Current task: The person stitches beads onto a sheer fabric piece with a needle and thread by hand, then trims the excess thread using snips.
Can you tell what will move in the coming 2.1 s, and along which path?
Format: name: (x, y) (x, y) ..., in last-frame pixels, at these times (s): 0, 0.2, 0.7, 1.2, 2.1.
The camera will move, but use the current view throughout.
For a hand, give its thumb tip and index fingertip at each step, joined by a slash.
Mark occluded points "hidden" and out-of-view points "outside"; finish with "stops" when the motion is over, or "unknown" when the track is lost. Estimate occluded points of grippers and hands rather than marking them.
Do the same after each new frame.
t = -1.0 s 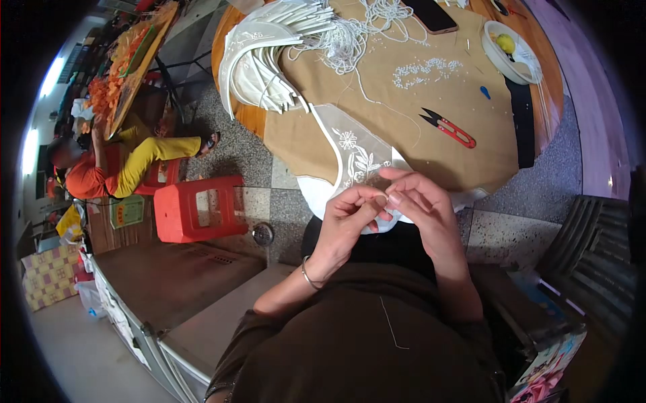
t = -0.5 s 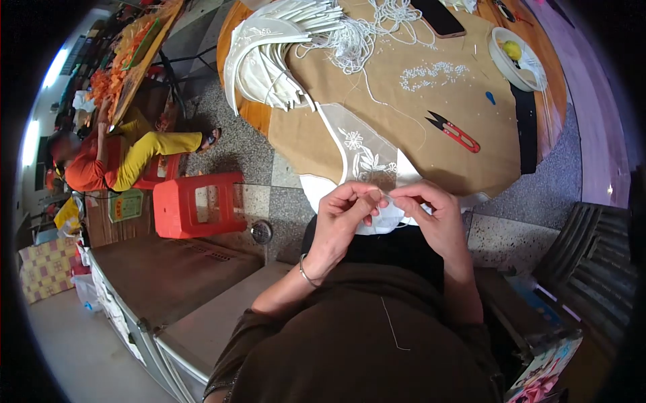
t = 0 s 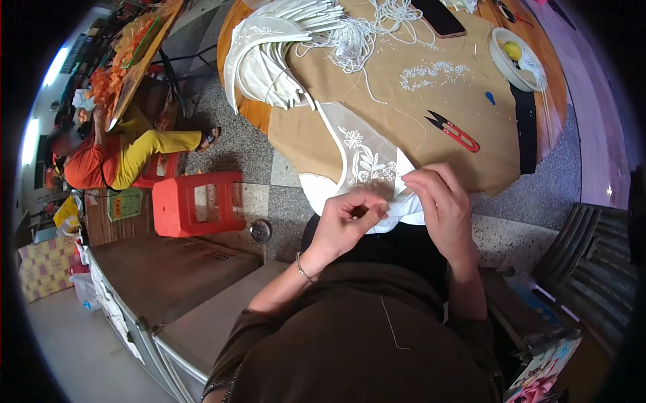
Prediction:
sewing needle with white thread: (394, 201) (389, 193) (376, 193) (339, 178) (303, 168)
left hand: (381, 208)/(385, 207) (369, 194)/(375, 192) (360, 186)/(367, 189) (333, 178)/(341, 181) (303, 172)/(312, 175)
right hand: (415, 186)/(411, 179) (415, 183)/(412, 178) (437, 179)/(431, 176) (463, 204)/(461, 198) (394, 194)/(393, 184)

